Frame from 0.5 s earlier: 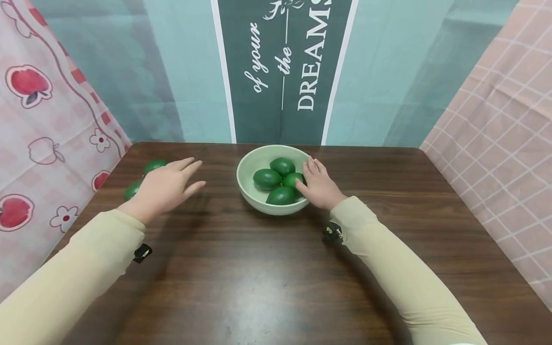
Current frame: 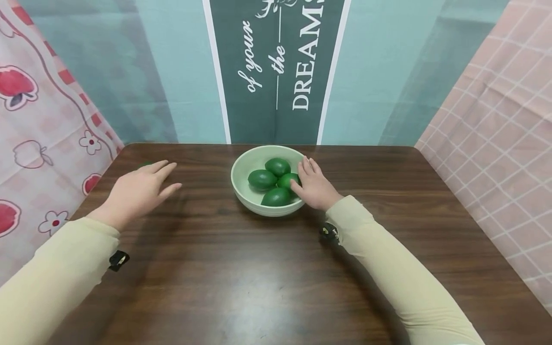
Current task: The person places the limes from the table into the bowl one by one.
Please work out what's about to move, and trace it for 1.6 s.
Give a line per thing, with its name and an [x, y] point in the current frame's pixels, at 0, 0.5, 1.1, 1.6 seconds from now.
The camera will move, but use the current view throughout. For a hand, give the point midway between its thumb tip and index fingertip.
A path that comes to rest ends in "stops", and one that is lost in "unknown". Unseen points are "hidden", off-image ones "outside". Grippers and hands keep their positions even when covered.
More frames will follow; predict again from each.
left hand: [179, 174] [160, 185] [148, 191] [141, 193]

